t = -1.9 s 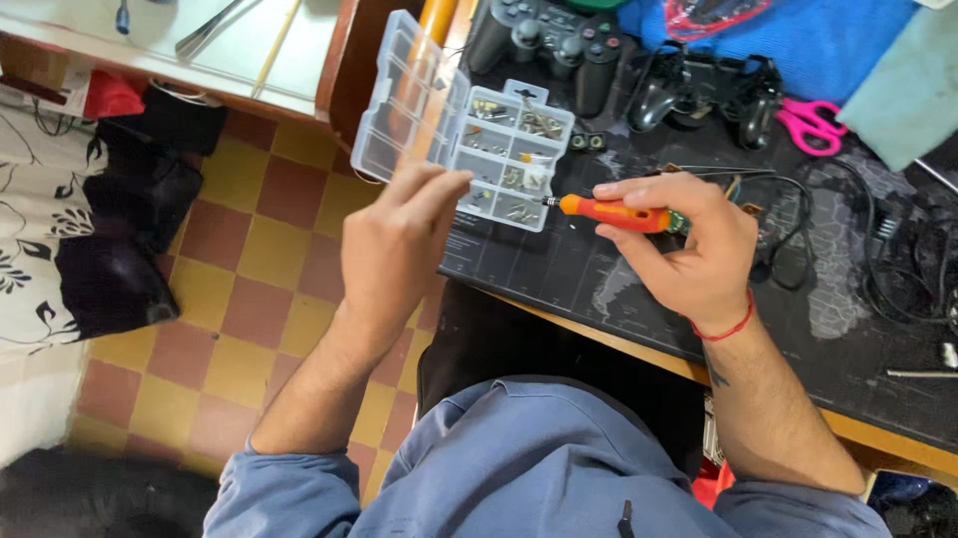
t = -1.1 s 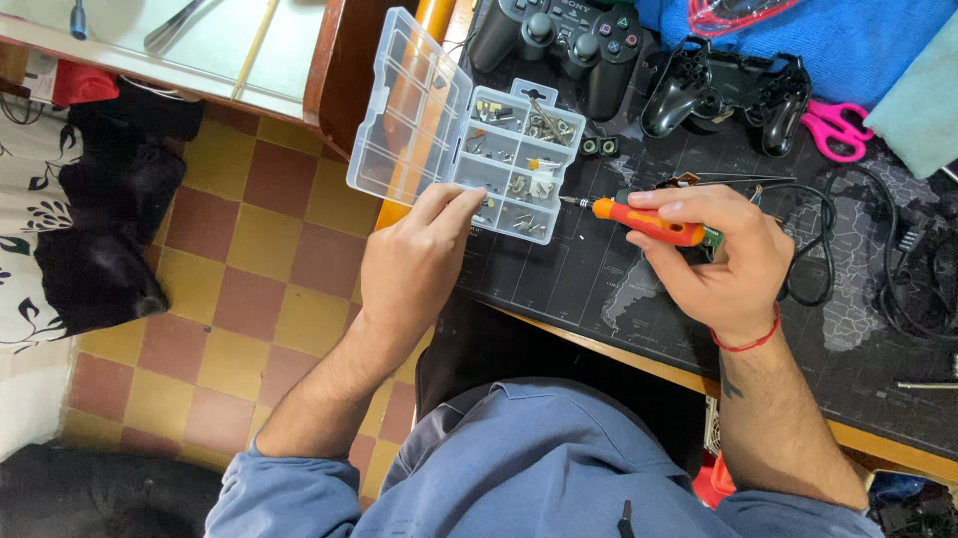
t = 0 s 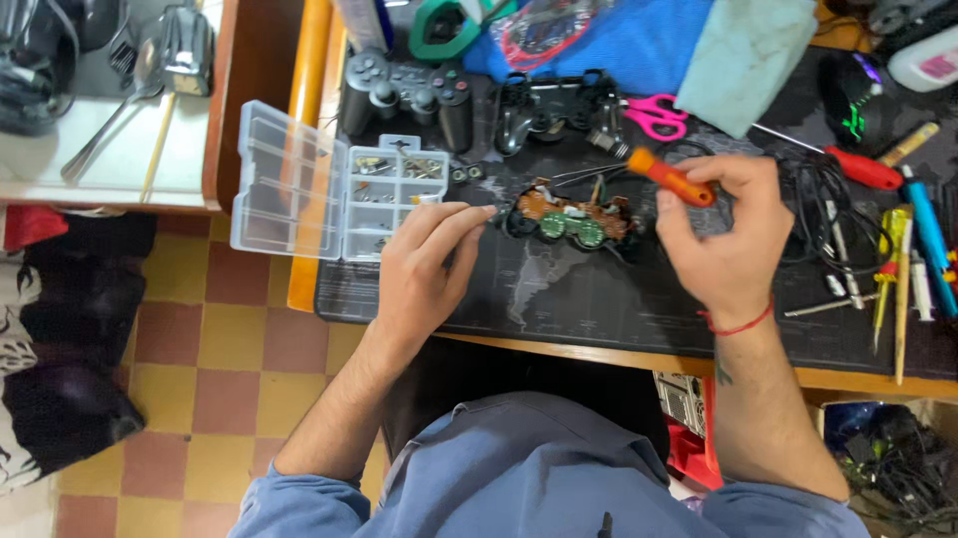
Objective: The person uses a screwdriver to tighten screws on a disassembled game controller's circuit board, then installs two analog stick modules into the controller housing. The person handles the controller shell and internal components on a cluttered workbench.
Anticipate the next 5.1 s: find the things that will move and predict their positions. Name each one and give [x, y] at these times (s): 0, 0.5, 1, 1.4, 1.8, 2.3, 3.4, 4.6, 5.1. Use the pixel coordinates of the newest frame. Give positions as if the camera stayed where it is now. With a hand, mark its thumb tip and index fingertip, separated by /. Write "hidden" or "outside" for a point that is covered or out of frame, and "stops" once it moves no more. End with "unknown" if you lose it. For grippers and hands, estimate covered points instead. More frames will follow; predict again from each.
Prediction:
orange-handled screwdriver: [660, 172] [731, 173] [692, 211] [677, 210] [701, 219] [686, 206] hidden hidden hidden
open controller half with circuit board: [570, 221] [570, 221] [566, 225] [561, 223] [561, 223] [563, 223] [577, 229] [576, 236] [575, 240]
left hand: [473, 220]/[491, 211] [570, 212]/[579, 192] [563, 224]/[562, 192] [553, 242]/[556, 203] [552, 239]/[554, 203] [559, 263]/[562, 207] [583, 261]/[596, 223] [586, 262]/[593, 223] [581, 266]/[584, 223]
right hand: [665, 187]/[696, 178] [743, 184]/[756, 168] [711, 226]/[718, 224] [690, 229]/[701, 226] [683, 205]/[677, 204] [639, 217]/[638, 192] [645, 224]/[638, 201] [633, 220]/[627, 204] [633, 229]/[618, 215]

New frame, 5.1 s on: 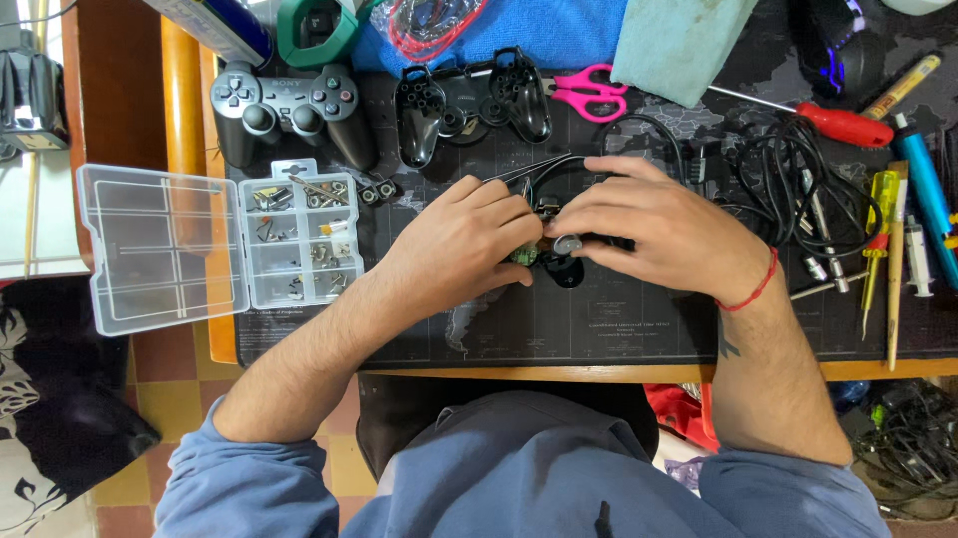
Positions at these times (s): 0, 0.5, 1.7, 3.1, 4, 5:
right hand: [570, 246]/[552, 233] [579, 242]/[552, 235] [574, 249]/[557, 242] [572, 243]/[565, 237] [572, 235]/[569, 221] [575, 236]/[552, 222]

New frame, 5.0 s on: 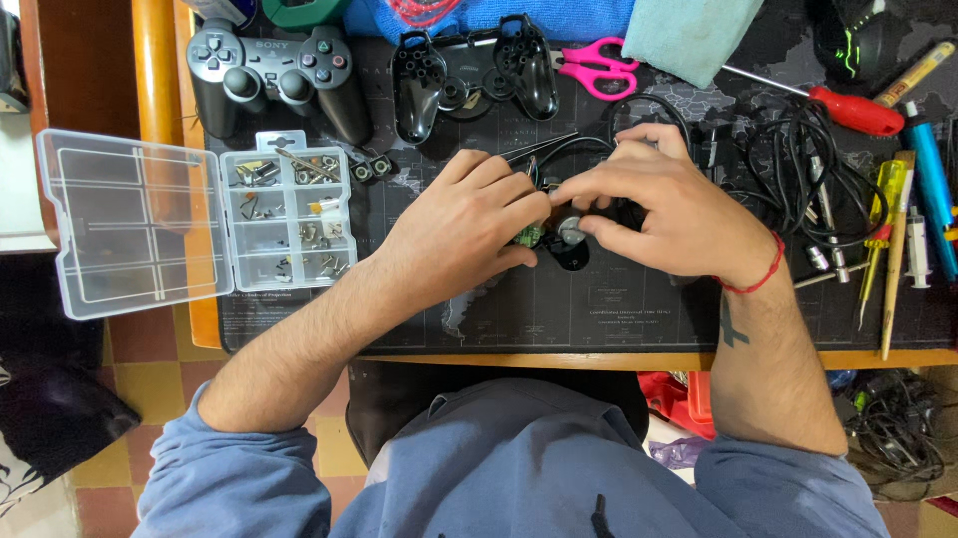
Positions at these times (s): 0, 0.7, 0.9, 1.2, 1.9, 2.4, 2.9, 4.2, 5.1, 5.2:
left hand: [529, 266]/[530, 215] [527, 266]/[524, 221] [531, 267]/[524, 222] [531, 264]/[519, 223] [527, 268]/[530, 223] [526, 266]/[533, 224] [531, 266]/[535, 221] [550, 271]/[532, 218] [550, 222]/[583, 232] [559, 243]/[590, 237]
right hand: [581, 219]/[557, 204] [576, 228]/[559, 228] [574, 233]/[551, 234] [586, 238]/[549, 229] [568, 242]/[561, 221] [582, 224]/[565, 206] [569, 248]/[561, 221] [575, 216]/[560, 197] [585, 234]/[578, 226] [588, 234]/[580, 229]

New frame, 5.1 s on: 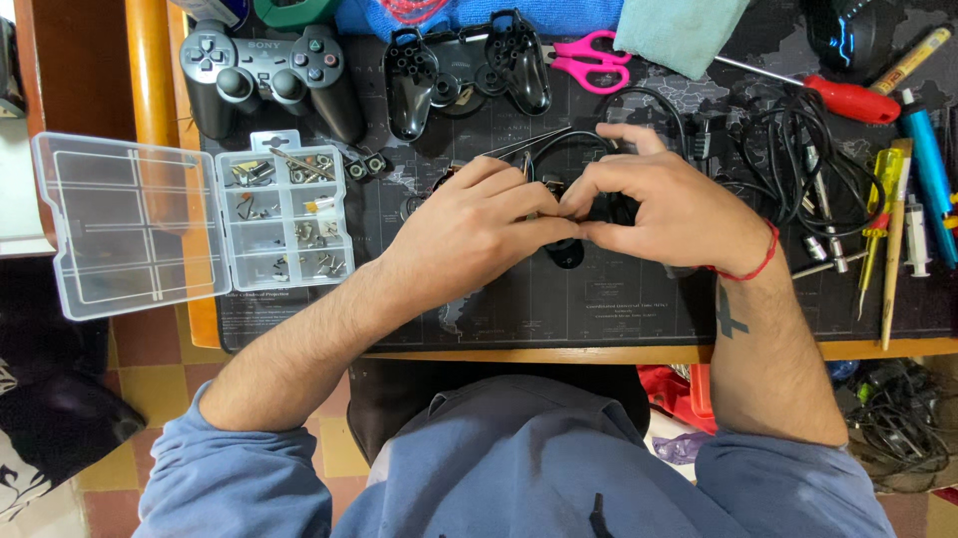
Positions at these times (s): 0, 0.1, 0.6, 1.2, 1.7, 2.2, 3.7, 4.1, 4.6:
left hand: [543, 216]/[577, 225] [553, 237]/[583, 230] [539, 246]/[577, 226] [541, 242]/[563, 227] [540, 230]/[572, 208] [553, 242]/[527, 224] [553, 248]/[529, 208] [545, 246]/[535, 212] [556, 234]/[537, 220]
right hand: [579, 228]/[572, 220] [582, 227]/[575, 223] [577, 230]/[575, 230] [596, 241]/[569, 221] [585, 237]/[587, 217] [578, 238]/[581, 217] [569, 221]/[583, 220] [599, 240]/[568, 224] [580, 235]/[573, 223]

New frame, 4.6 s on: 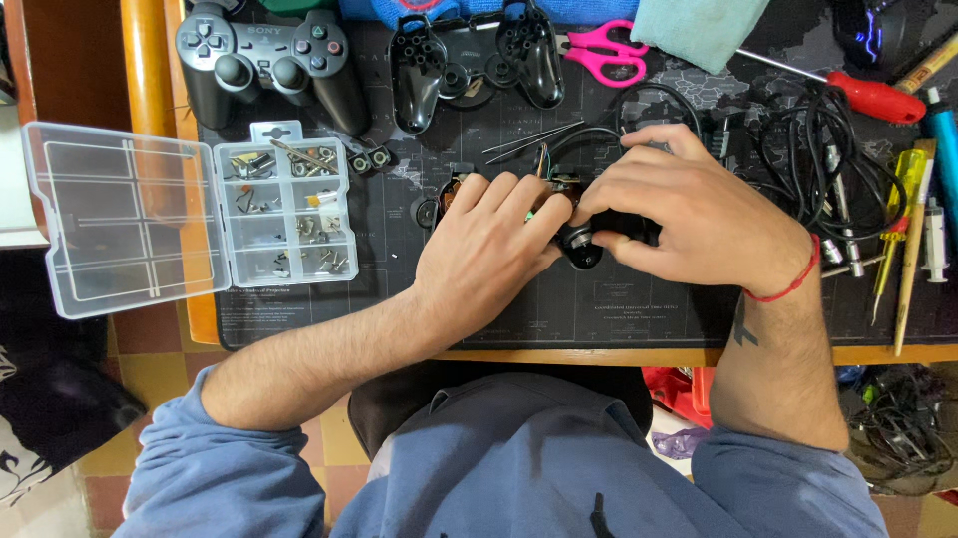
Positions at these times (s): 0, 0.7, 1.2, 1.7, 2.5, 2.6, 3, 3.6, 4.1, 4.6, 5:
open controller half with circuit board: [531, 217] [539, 209] [545, 198] [543, 197] [542, 206] [542, 206] [542, 206] [540, 197] [537, 195] [515, 202] [501, 209]
small cylindrical vibration motor: [578, 236] [577, 214] [582, 215] [580, 212] [581, 213] [584, 220] [582, 218] [583, 214] stops
left hand: [568, 234]/[549, 219] [565, 218]/[548, 198] [559, 217]/[551, 211] [566, 217]/[547, 200] [564, 217]/[549, 195] [561, 217]/[550, 196] [561, 215]/[548, 191] [567, 213]/[568, 186] [563, 244]/[553, 191] [526, 168]/[506, 152] [362, 206]/[373, 184]
right hand: [593, 235]/[586, 223] [591, 235]/[572, 187] [588, 209]/[586, 196] [580, 208]/[584, 190] [580, 252]/[590, 191] [579, 238]/[585, 208] [580, 251]/[586, 207] [599, 212]/[585, 181] [595, 225]/[585, 179] [574, 294]/[562, 169] [551, 266]/[552, 190]

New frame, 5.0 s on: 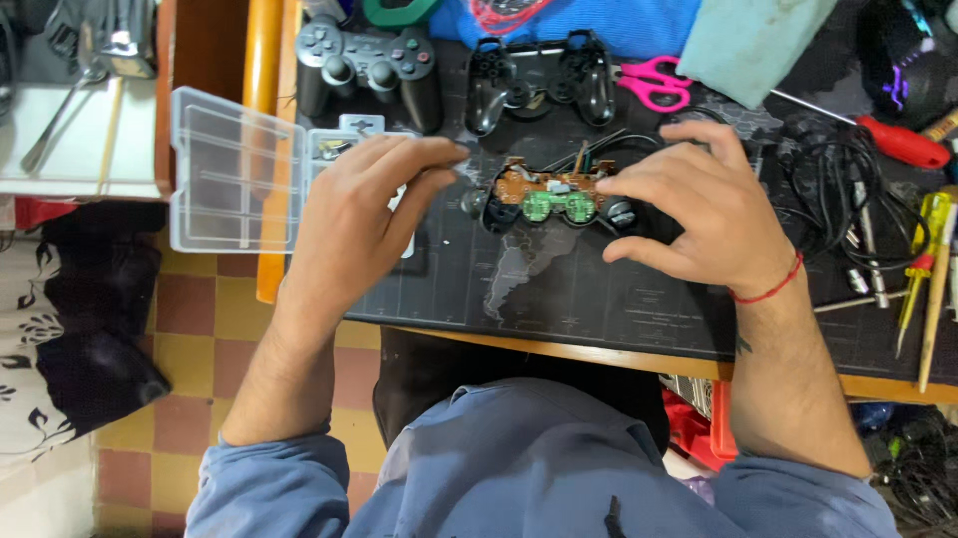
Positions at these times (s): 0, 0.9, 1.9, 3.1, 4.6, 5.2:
open controller half with circuit board: [557, 199] [534, 195] [543, 199] [540, 212] stops
small cylindrical vibration motor: [473, 202] [482, 199] [504, 189] [509, 226] hidden hidden
left hand: [451, 173]/[460, 158] [470, 213]/[475, 182] [498, 232]/[484, 190] [494, 255]/[501, 206] [494, 237]/[511, 211] [492, 231]/[511, 214]
right hand: [596, 253]/[604, 186] [505, 221]/[512, 207] [516, 191]/[506, 175] [509, 220]/[499, 194] [522, 224]/[520, 219] [525, 230]/[519, 204]

